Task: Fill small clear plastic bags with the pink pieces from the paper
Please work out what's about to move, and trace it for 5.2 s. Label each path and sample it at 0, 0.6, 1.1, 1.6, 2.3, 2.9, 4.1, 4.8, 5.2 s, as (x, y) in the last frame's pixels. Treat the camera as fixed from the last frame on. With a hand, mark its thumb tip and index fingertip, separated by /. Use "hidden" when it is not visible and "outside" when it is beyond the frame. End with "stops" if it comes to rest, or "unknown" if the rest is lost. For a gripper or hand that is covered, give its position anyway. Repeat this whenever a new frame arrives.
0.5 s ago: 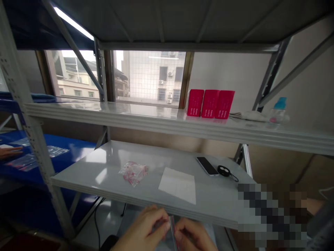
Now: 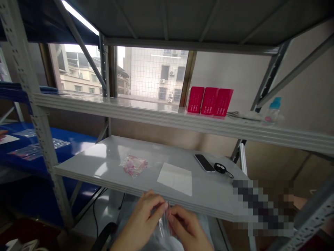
small clear plastic bag: (165, 220) (169, 211) (169, 218) (169, 207) (168, 210) (168, 210) (165, 209) (164, 199) (172, 192)
left hand: (167, 204)/(166, 216) (170, 211)/(177, 206) (167, 212)/(173, 206) (167, 211)/(171, 217) (166, 210)/(168, 223) (165, 209)/(171, 216) (163, 208)/(163, 220) (163, 187)/(165, 185) (167, 175)/(167, 176)
right hand: (169, 214)/(169, 226) (170, 208)/(166, 212) (169, 211)/(166, 216) (165, 216)/(165, 220) (167, 215)/(167, 222) (169, 210)/(169, 220) (167, 217)/(160, 224) (166, 198)/(160, 196) (183, 193)/(181, 196)

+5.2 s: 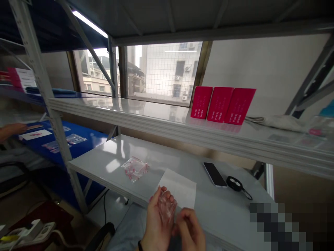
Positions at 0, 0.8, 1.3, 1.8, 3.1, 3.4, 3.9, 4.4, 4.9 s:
small clear plastic bag: (166, 208) (162, 206) (162, 214) (161, 218) hidden (163, 222) (145, 214) (151, 220) (150, 217)
left hand: (164, 187)/(164, 188) (173, 215)/(166, 195) (173, 219)/(165, 191) (156, 201)/(159, 188) unknown
right hand: (179, 212)/(177, 213) (175, 212)/(168, 206) unknown

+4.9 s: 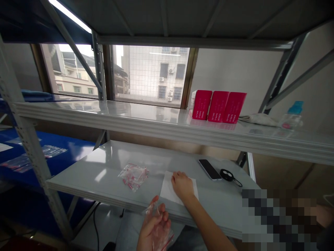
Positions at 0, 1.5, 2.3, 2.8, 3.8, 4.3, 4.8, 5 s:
small clear plastic bag: (160, 229) (154, 239) (153, 216) (155, 217) (170, 168) stops
left hand: (162, 214)/(157, 198) (158, 218)/(152, 202) (148, 204)/(153, 200) (148, 205)/(149, 201) (144, 177)/(147, 159) stops
right hand: (174, 177)/(174, 180) (185, 188)/(183, 192) (181, 209)/(178, 202) (164, 218)/(164, 227) (186, 160)/(187, 165) (194, 164)/(193, 169) (195, 167)/(193, 174) (192, 168)/(190, 174)

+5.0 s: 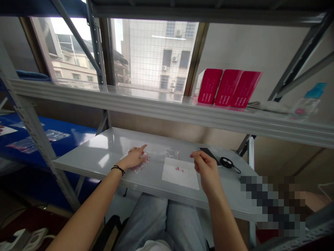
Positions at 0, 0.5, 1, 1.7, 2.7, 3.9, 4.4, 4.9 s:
small clear plastic bag: hidden (141, 155) (153, 162) (160, 210) (175, 189) (175, 207) (176, 206) (173, 209)
left hand: (145, 159)/(147, 146) (143, 153)/(145, 150) (154, 159)/(154, 163) (160, 206)/(158, 213) (173, 198)/(178, 188) (175, 212)/(179, 202) (176, 214)/(184, 206) (174, 213)/(179, 213)
right hand: (193, 152)/(191, 158) (192, 158)/(188, 164) (175, 168)/(172, 161) (163, 209)/(163, 213) (173, 190)/(170, 194) (174, 203)/(175, 213) (175, 210)/(174, 219) (173, 214)/(173, 223)

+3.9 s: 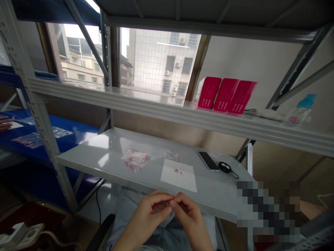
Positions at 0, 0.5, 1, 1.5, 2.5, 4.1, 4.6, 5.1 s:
small clear plastic bag: (173, 205) (174, 204) (172, 206) (172, 203) (170, 207) (158, 192) (168, 200) (168, 201)
left hand: (173, 209)/(177, 200) (174, 211)/(182, 204) (172, 210)/(177, 211) (168, 203)/(169, 214) (167, 203)/(169, 214) (160, 185)/(162, 182) (174, 196)/(172, 191) (171, 195)/(167, 189)
right hand: (172, 201)/(173, 211) (173, 208)/(172, 216) (171, 211)/(170, 220) (171, 203)/(173, 215) (171, 211)/(163, 216) (173, 193)/(165, 189) (177, 201)/(172, 200) (175, 202)/(172, 197)

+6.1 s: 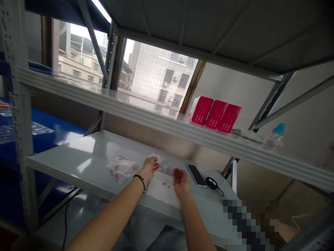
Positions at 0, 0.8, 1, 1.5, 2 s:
bunch of small pink pieces: (178, 179) (169, 177) (165, 183) stops
left hand: (156, 154)/(156, 154) (156, 183)/(162, 177) (141, 175)/(147, 173) (122, 166)/(125, 164) (123, 166)/(129, 164)
right hand: (181, 167)/(179, 165) (172, 168)/(166, 173) (171, 168)/(165, 174) (175, 200)/(172, 198) (170, 181)/(167, 182)

